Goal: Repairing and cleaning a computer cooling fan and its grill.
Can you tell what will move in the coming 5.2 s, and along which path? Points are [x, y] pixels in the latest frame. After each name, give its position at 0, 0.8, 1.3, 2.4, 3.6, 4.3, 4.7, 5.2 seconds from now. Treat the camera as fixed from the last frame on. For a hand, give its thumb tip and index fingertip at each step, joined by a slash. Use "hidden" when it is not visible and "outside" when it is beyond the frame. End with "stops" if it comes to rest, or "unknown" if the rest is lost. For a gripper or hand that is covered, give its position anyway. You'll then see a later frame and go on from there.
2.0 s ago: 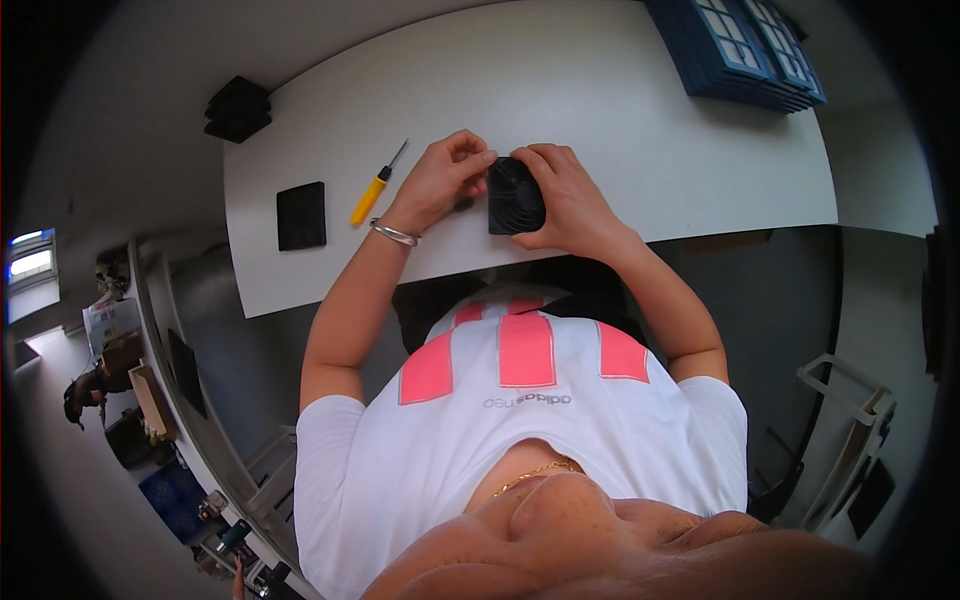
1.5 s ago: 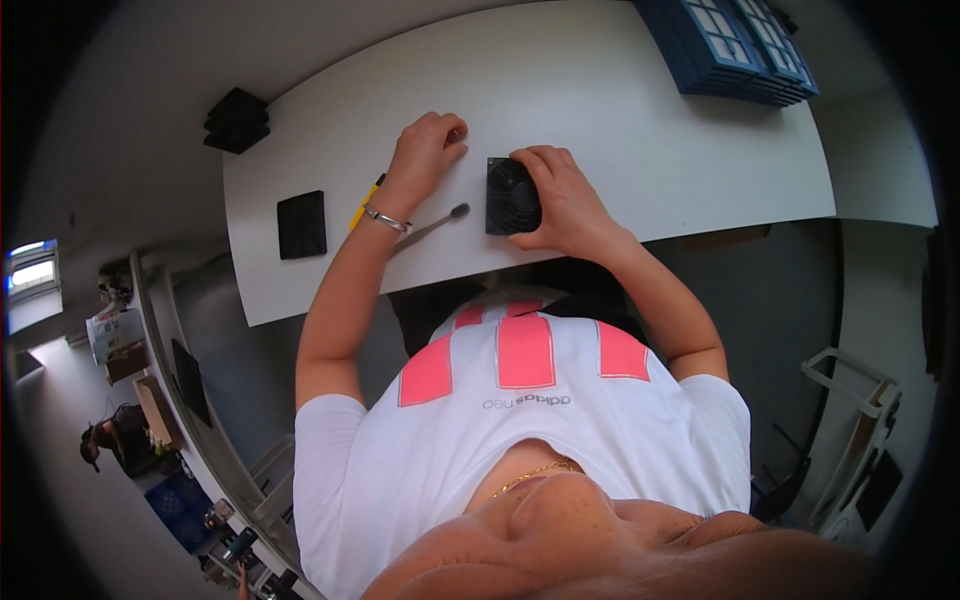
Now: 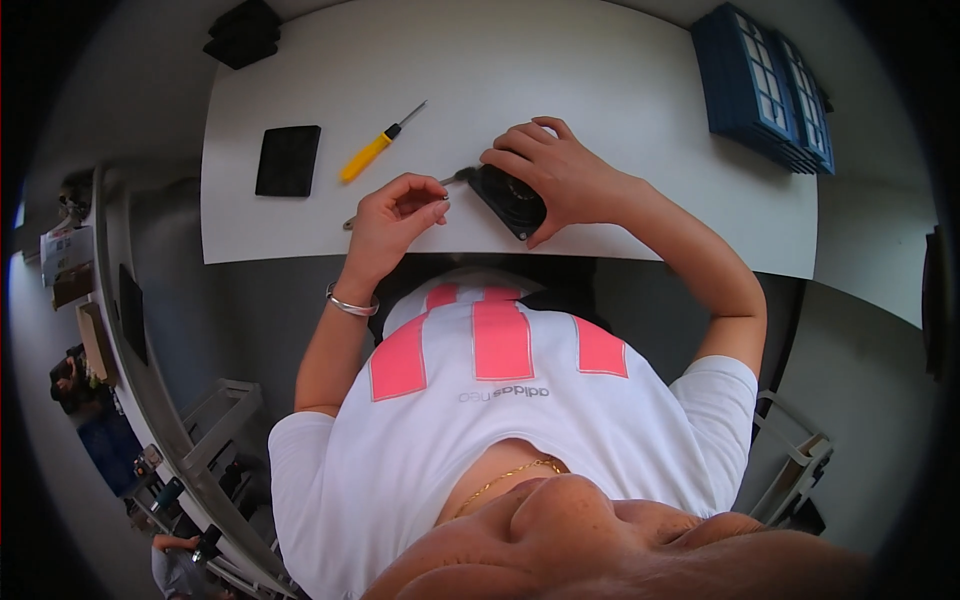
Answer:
yellow-handled screwdriver: [381, 142] [381, 142] [381, 142] [381, 142] [416, 185] [458, 172] hidden hidden
small silver screw: [447, 199] [464, 184] [475, 175] hidden [473, 173] [477, 173] hidden hidden
left hand: [441, 200]/[443, 190] [466, 190]/[466, 181] [466, 181]/[467, 171] [476, 180]/[468, 165] [410, 192]/[400, 179] [446, 168]/[446, 167] [458, 173]/[459, 173] [486, 176]/[481, 166]

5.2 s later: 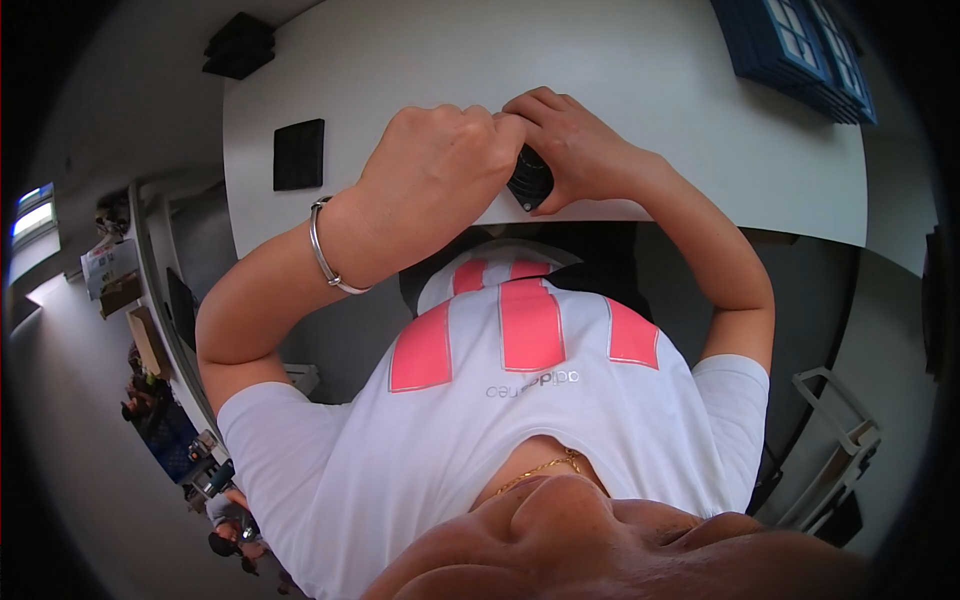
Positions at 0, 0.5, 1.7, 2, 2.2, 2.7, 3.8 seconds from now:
black cooling fan with grill: [528, 167] [523, 165] [526, 161] [526, 160] [527, 160] [528, 153] [524, 137]
small silver screw: hidden hidden hidden [478, 142] [479, 141] [479, 136] [507, 110]
small silver screw: [528, 207] [528, 207] [528, 207] [528, 207] [528, 207] [528, 207] [517, 181]
left hand: [480, 146]/[471, 136] [453, 141]/[450, 124] [463, 136]/[491, 110] [456, 121]/[469, 102] [467, 132]/[495, 120] [451, 157]/[450, 142] [482, 184]/[474, 177]
right hand: [538, 202]/[496, 124] [538, 202]/[497, 123] [539, 204]/[497, 122] [541, 202]/[497, 121] [542, 203]/[498, 122] [540, 194]/[503, 115] [525, 180]/[516, 91]

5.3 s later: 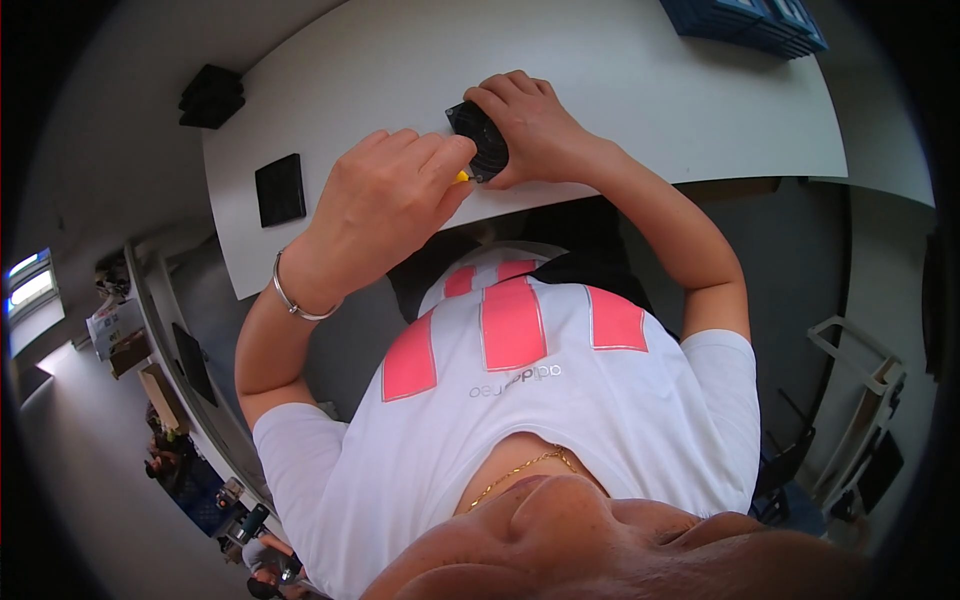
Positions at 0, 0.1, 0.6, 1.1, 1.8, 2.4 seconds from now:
black cooling fan with grill: [482, 138] [482, 138] [481, 135] [486, 136] [493, 133] [500, 110]
yellow-handled screwdriver: [458, 177] [453, 174] hidden hidden [462, 159] [429, 160]
left hand: [458, 183]/[458, 168] [446, 184]/[442, 171] [433, 193]/[467, 174] [460, 174]/[444, 170] [453, 144]/[453, 131] [414, 163]/[409, 146]
right hand: [494, 176]/[469, 97] [493, 175]/[470, 97] [491, 172]/[469, 96] [492, 177]/[473, 94] [498, 173]/[478, 92] [500, 150]/[490, 70]

